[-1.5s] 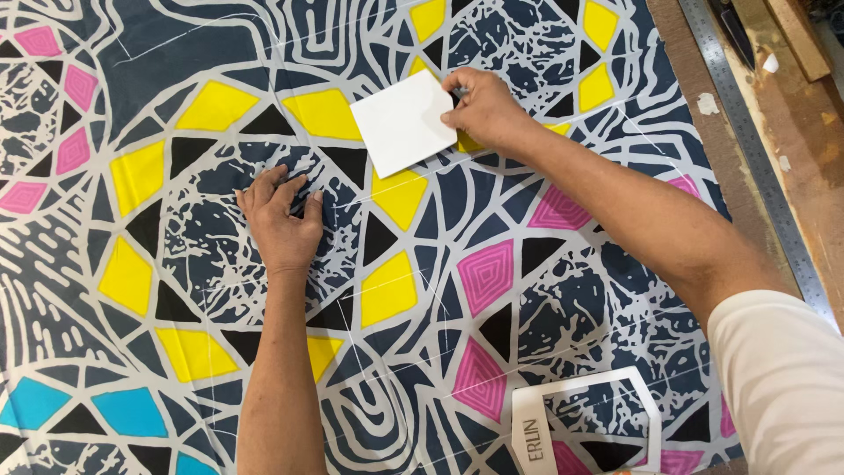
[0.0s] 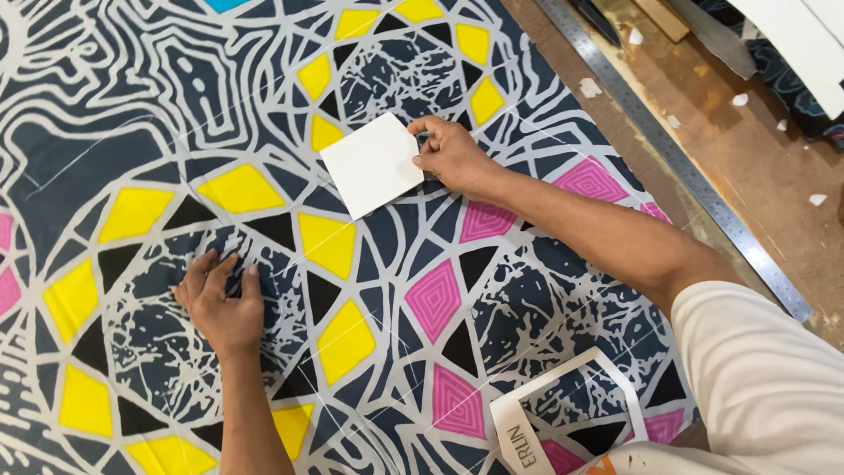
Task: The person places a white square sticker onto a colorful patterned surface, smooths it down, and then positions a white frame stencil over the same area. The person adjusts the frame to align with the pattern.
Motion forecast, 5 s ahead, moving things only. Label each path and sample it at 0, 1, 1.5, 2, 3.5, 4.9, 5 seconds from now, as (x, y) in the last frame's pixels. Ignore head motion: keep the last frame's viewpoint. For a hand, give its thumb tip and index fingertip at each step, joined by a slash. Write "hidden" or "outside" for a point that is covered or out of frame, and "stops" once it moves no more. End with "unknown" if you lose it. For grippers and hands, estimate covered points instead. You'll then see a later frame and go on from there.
white square card template: (373, 165) (361, 238) (393, 268) (349, 184) (315, 216) (293, 212) (288, 216)
left hand: (252, 272)/(238, 261) (253, 277)/(239, 266) (252, 282)/(239, 274) (257, 283)/(242, 275) (259, 297)/(249, 287) stops
right hand: (414, 162)/(407, 137) (399, 219)/(387, 199) (442, 254)/(430, 244) (390, 175)/(382, 166) (357, 210)/(347, 200) (331, 204)/(319, 180) (329, 207)/(317, 184)

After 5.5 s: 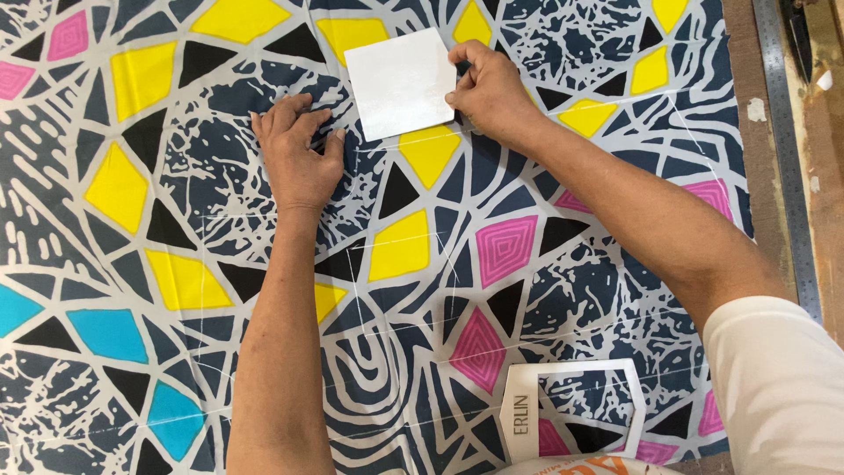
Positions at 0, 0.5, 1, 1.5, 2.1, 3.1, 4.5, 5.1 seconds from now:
white square card template: (401, 84) (398, 90) (397, 92) (424, 39) (401, 29) (393, 62) (401, 64) (399, 65)
right hand: (451, 95)/(452, 61) (444, 97)/(446, 66) (446, 98)/(446, 71) (467, 49)/(475, 20) (449, 44)/(451, 16) (441, 55)/(447, 61) (445, 78)/(446, 46) (447, 81)/(449, 47)

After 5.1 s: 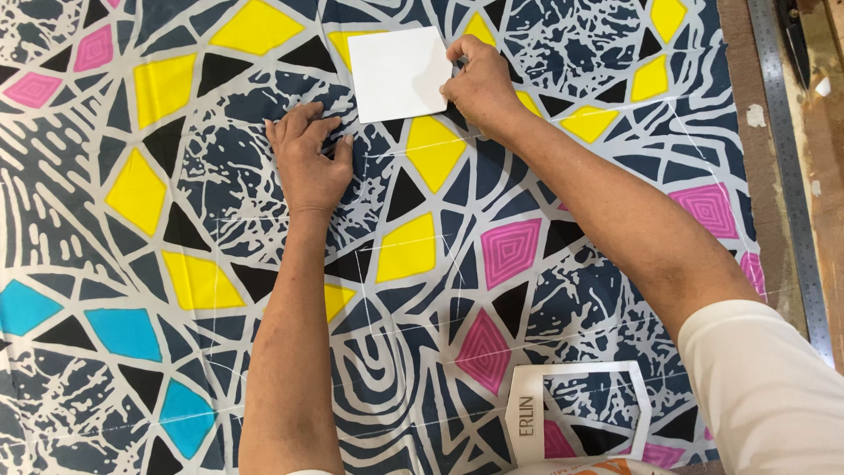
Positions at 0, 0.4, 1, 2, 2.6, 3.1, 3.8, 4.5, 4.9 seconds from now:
white square card template: (400, 75) (400, 73) (398, 79) (396, 108) (398, 119) (396, 120) (396, 103) (387, 91) (379, 87)
left hand: (348, 141)/(343, 126) (348, 140)/(342, 125) (346, 145)/(343, 131) (344, 157)/(338, 144) (346, 161)/(340, 148) (345, 162)/(338, 149) (344, 154)/(338, 141) stops
right hand: (447, 91)/(448, 58) (448, 87)/(450, 52) (448, 92)/(448, 59) (436, 106)/(444, 108) (436, 111)/(441, 117) (438, 112)/(443, 118) (435, 103)/(442, 101) (434, 97)/(432, 73) (430, 96)/(427, 72)

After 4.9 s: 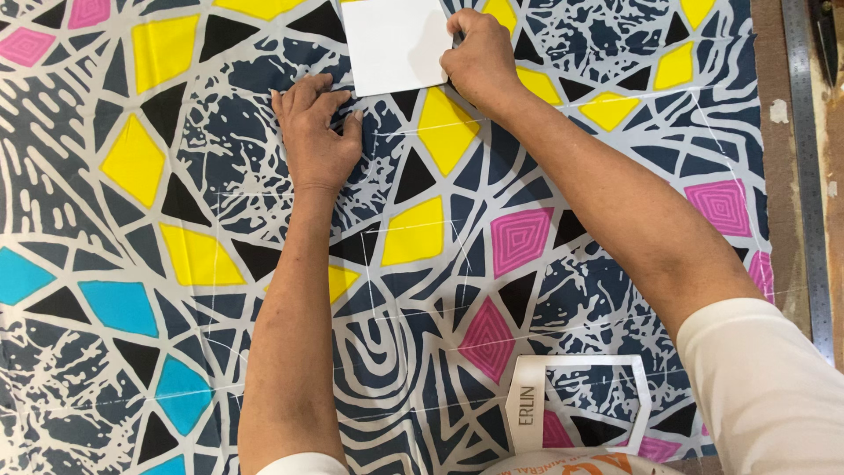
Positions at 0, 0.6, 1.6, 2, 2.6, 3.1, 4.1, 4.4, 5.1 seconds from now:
white square card template: (397, 44) (396, 47) (397, 55) (397, 51) (398, 46) (394, 40) (410, 6) (414, 3) outside
left hand: (358, 116)/(352, 101) (354, 116)/(355, 92) (355, 119)/(356, 99) (356, 116)/(357, 99) (354, 114)/(344, 73) (353, 101)/(356, 87) (376, 53)/(362, 5) (377, 49)/(363, 2) (380, 44)/outside
right hand: (452, 58)/(450, 29) (450, 56)/(448, 34) (445, 66)/(447, 41) (451, 64)/(451, 37) (455, 60)/(453, 34) (448, 57)/(439, 21) (436, 58)/(443, 35) (457, 29)/outside (465, 22)/outside

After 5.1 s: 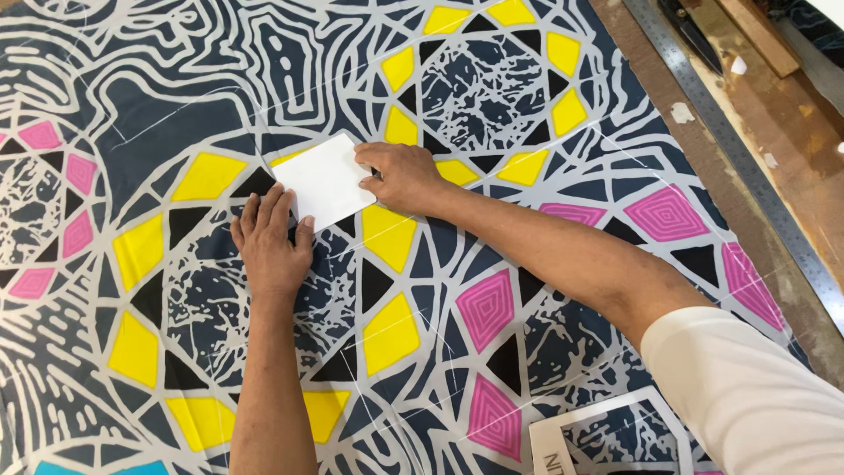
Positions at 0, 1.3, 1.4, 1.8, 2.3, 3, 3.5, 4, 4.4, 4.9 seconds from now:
white square card template: (324, 182) (324, 181) (320, 183) (309, 183) (305, 188) (303, 189) (287, 213) (290, 211) (296, 208) (330, 146)
small white tailor's chalk: hidden hidden hidden hidden hidden (310, 149) (269, 176) (274, 170) stops
left hand: (309, 221)/(291, 195) (305, 234)/(306, 189) (310, 224)/(307, 193) (349, 186)/(323, 178) (343, 188)/(311, 168) (342, 192)/(313, 166) (339, 187)/(302, 162) (344, 189)/(302, 156) (350, 186)/(308, 156) (358, 166)/(328, 146)
right hand: (365, 184)/(361, 161) (362, 188)/(358, 164) (362, 188)/(359, 167) (355, 190)/(355, 171) (354, 147)/(355, 140) (309, 145)/(304, 143) (262, 172)/(266, 166) (268, 164)/(272, 161) (274, 155)/(274, 159) (290, 188)/(290, 187)

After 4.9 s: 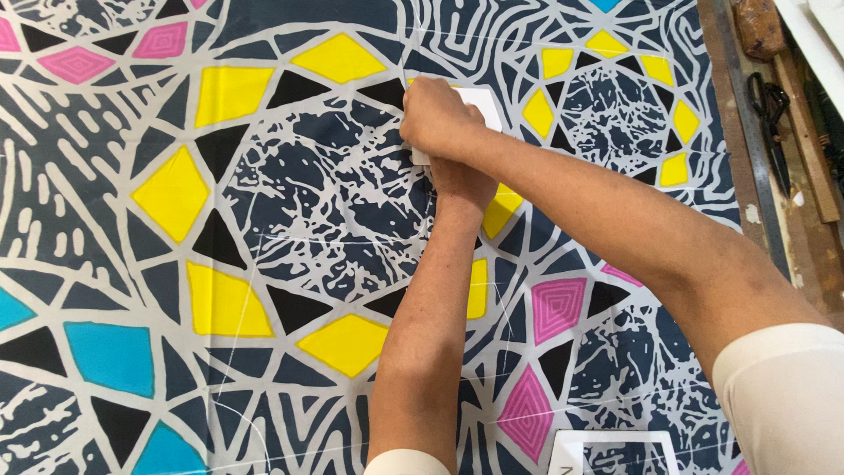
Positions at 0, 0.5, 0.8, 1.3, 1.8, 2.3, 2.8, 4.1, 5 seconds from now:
white square card template: (475, 108) (419, 122) (411, 131) (407, 136) (410, 145) (460, 103) (422, 123) (442, 123) (435, 116)
small white tailor's chalk: (420, 94) (433, 90) (417, 83) (403, 95) (413, 90) (425, 84) (437, 79) hidden (493, 95)
left hand: (488, 137)/(472, 107) (473, 143)/(454, 103) (471, 140)/(454, 99) (474, 140)/(451, 102) (473, 146)/(460, 102) (490, 138)/(463, 97) (474, 143)/(459, 102) (470, 139)/(453, 101) (463, 138)/(456, 90)
right hand: (417, 123)/(414, 123) (435, 98)/(434, 90) (425, 81)/(417, 72) (417, 97)/(402, 82) (408, 89)/(401, 93) (415, 140)/(413, 137) (443, 72)/(436, 67) (487, 104)/(480, 100) (496, 93)/(496, 91)

